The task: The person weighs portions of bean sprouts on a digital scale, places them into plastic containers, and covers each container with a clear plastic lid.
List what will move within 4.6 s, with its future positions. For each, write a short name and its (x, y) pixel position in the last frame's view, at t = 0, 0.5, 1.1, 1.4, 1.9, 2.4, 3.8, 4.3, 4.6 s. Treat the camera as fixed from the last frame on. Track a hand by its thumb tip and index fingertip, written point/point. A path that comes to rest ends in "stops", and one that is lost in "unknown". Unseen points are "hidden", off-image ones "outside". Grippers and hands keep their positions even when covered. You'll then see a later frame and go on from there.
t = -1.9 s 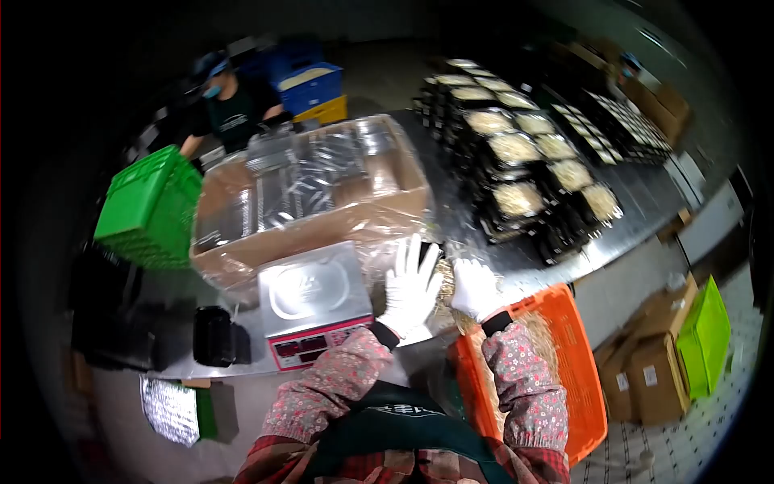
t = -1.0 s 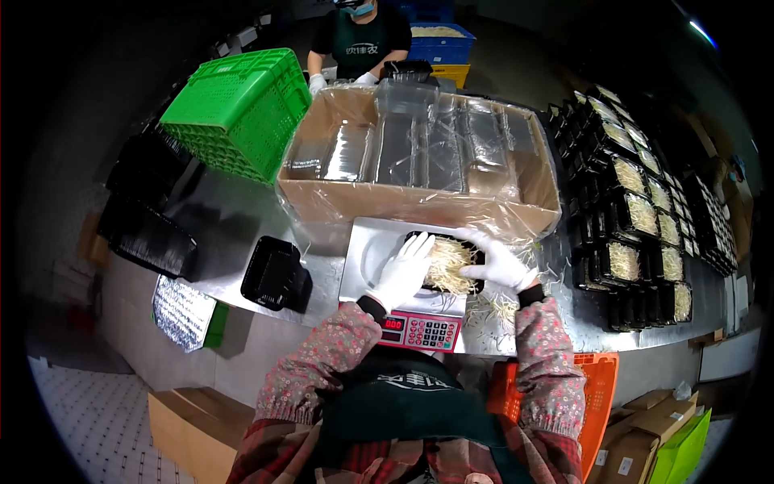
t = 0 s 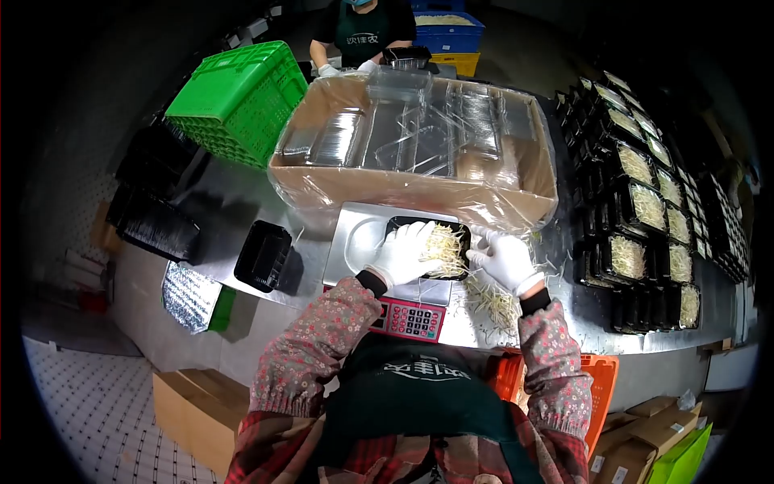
clear plastic lid: hidden hidden hidden hidden (417, 136) (390, 160) (426, 249) (421, 247) (419, 242)
left hand: (437, 263)/(430, 225) (407, 272)/(401, 214) (433, 275)/(430, 221) (436, 259)/(433, 230) (435, 261)/(428, 220) (349, 175)/(353, 162) (395, 223)/(397, 219) (385, 264)/(382, 263) (390, 262)/(400, 274)
right hand: (470, 255)/(473, 228) (476, 292)/(486, 286) (508, 269)/(517, 267) (422, 253)/(436, 229) (420, 176)/(414, 156) (402, 219)/(390, 194) (457, 229)/(455, 228) (454, 271)/(463, 270) (448, 240)/(461, 245)

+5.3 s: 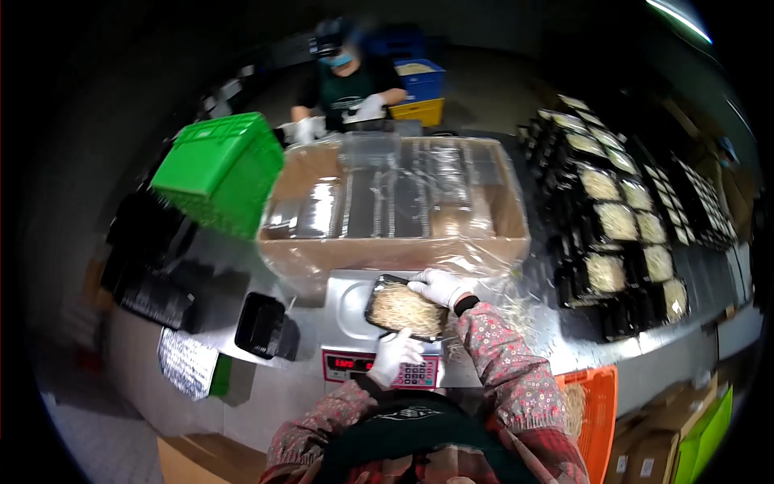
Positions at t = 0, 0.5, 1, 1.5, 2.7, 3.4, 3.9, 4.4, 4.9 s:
black plastic tray: (408, 309) (592, 286) (615, 267) stops
black plastic tray: (260, 324) (260, 324) (260, 324) (256, 320) (516, 327) stops
clear plastic lid: (408, 307) (593, 285) (617, 266) stops
bunch of bean sprouts: (408, 310) (592, 285) (617, 266) stops
left hand: (406, 329)/(416, 341) (410, 324)/(419, 331) (289, 312)/(261, 302) (266, 329)/(261, 334) (515, 461)/(549, 454) (543, 429)/(566, 419) (538, 429)/(573, 421) (521, 425)/(525, 420) (536, 427)/(552, 425)
right hand: (405, 284)/(408, 279) (604, 300)/(607, 296) (619, 297)/(616, 296) (602, 319)/(601, 313) outside/(549, 480) (530, 453)/(556, 440) (529, 445)/(561, 432) (526, 472)/(536, 459) (525, 462)/(547, 447)

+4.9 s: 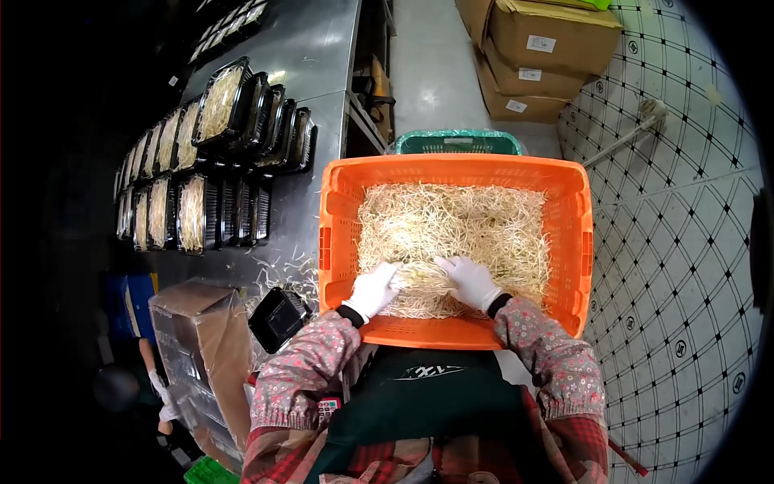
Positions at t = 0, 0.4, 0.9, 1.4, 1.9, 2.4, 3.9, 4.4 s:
bunch of bean sprouts: (422, 277) (423, 252) (419, 259) (424, 243) (430, 231) (429, 246) (425, 225) (454, 201)
left hand: (399, 288)/(401, 263) (416, 224)/(397, 200) (402, 283)/(403, 237) (408, 276)/(426, 245) (413, 258)/(423, 203) (404, 263)/(418, 230) (250, 357)/(242, 358) (263, 343)/(263, 340)
right hand: (456, 292)/(441, 258) (432, 220)/(451, 198) (446, 272)/(430, 252) (424, 241)/(406, 204) (446, 255)/(443, 196) (462, 209)/(463, 202) (429, 243)/(431, 208) (458, 235)/(450, 225)

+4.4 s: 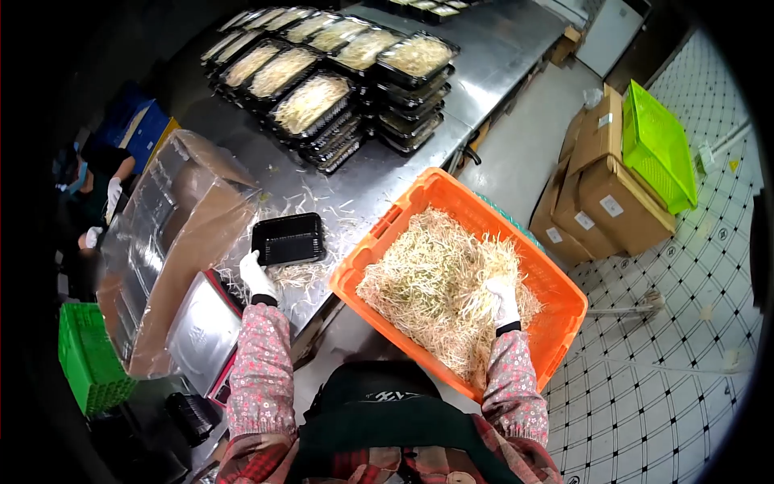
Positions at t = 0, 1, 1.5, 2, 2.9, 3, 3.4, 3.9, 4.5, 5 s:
black plastic tray: (289, 240) (187, 328) stops
bunch of bean sprouts: (498, 264) (193, 323) (188, 330) (196, 322) (179, 336) (187, 332) (192, 324) (192, 318) (188, 326) (188, 326)
left hand: (255, 252)/(254, 249) (192, 344)/(170, 327) (176, 344)/(164, 328) (190, 336)/(179, 317) (183, 350)/(156, 335) (191, 355)/(160, 337) (201, 342)/(181, 317) (194, 333)/(174, 313) (163, 359)/(154, 345) (176, 402)/(174, 394)
right hand: (488, 287)/(485, 277) (191, 339)/(182, 328) (177, 321)/(160, 297) (212, 318)/(186, 293) (165, 318)/(166, 311) (187, 321)/(183, 311) (193, 340)/(187, 314) (202, 327)/(186, 299) (272, 223)/(275, 202) (264, 274)/(249, 265)

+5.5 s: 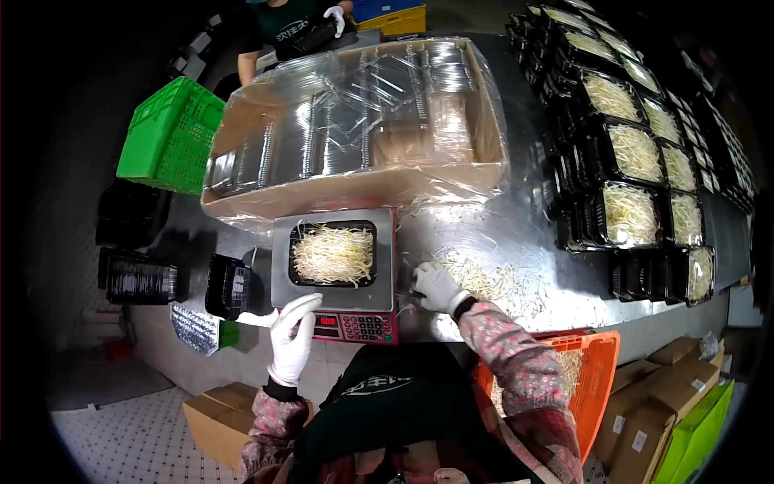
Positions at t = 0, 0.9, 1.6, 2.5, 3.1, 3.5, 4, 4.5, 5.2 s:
small tuft of bean sprouts: hidden (465, 275) (474, 280) (471, 287) (474, 282) (471, 279) (472, 276) (358, 230) (329, 249)
left hand: (312, 317)/(318, 302) (436, 276)/(439, 275) (457, 286)/(464, 266) (454, 297)/(470, 267) (443, 288)/(455, 277) (426, 336)/(433, 323) (387, 369)/(395, 357) (252, 289)/(256, 275) (309, 260)/(312, 244)
right hand: (418, 297)/(420, 289) (487, 281)/(484, 269) (478, 301)/(488, 279) (474, 304)/(486, 287) (476, 294)/(482, 279) (464, 293)/(474, 279) (477, 284)/(484, 278) (373, 251)/(375, 232) (325, 263)/(325, 243)

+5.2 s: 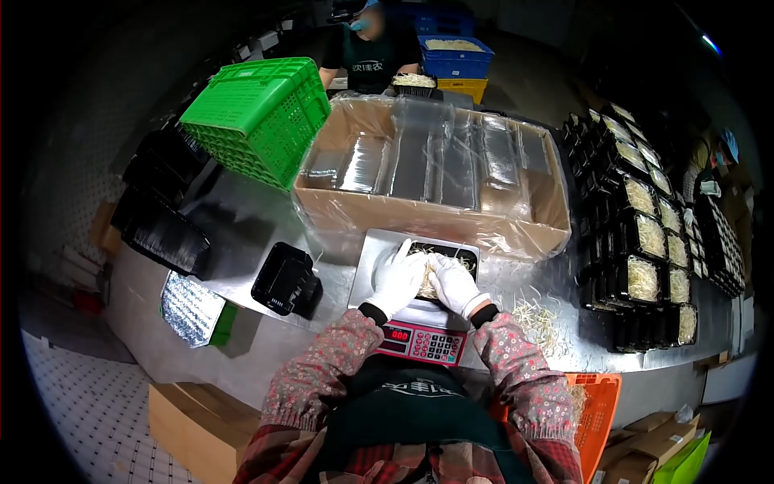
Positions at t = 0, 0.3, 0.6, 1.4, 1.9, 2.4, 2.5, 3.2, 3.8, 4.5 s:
clear plastic lid: hidden hidden hidden hidden (485, 160) (468, 157) (458, 159) (444, 271) (430, 274) (432, 275)
left hand: (421, 271)/(425, 257) (395, 250)/(395, 235) (411, 255)/(399, 234) (435, 272)/(439, 260) (451, 282)/(454, 260) (410, 235)/(421, 231) (416, 234)/(428, 230) (424, 272)/(421, 253) (399, 252)/(400, 247) (397, 290)/(394, 289)
right hand: (430, 277)/(430, 260) (488, 255)/(484, 239) (493, 251)/(501, 235) (437, 271)/(449, 244) (469, 191)/(479, 175) (482, 180)/(485, 178) (486, 189)/(488, 185) (486, 277)/(488, 264) (461, 250)/(461, 256) (466, 299)/(471, 299)

